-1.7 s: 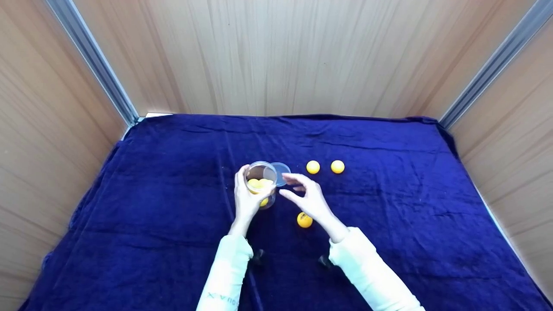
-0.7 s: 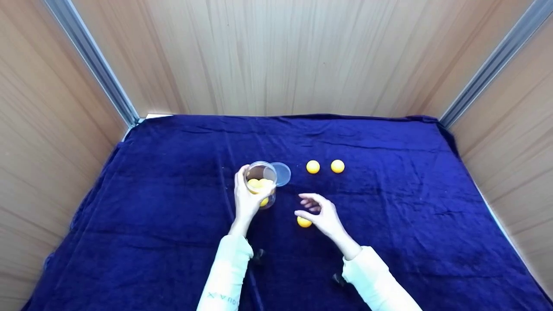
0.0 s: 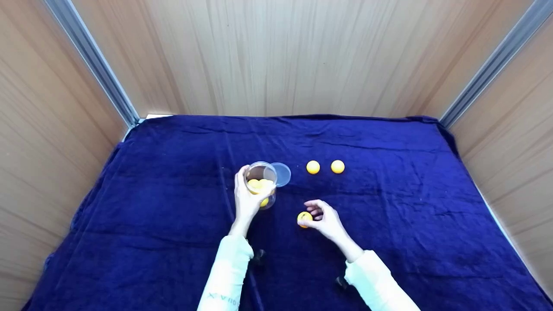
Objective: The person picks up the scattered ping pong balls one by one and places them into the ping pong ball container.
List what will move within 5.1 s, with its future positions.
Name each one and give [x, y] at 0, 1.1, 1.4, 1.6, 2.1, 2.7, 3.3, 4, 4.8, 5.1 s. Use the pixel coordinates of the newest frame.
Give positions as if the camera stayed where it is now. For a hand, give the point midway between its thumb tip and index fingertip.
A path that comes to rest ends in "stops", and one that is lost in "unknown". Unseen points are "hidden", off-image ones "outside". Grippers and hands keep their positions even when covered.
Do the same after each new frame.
orange ping pong ball: [304, 219] [304, 220] [305, 219] [305, 216] [302, 206] [290, 192] [278, 179] [265, 172] hidden hidden
right hand: [299, 214] [299, 221] [299, 220] [299, 217] [296, 206] [285, 192] [273, 180] [261, 172] [278, 161] [292, 156]

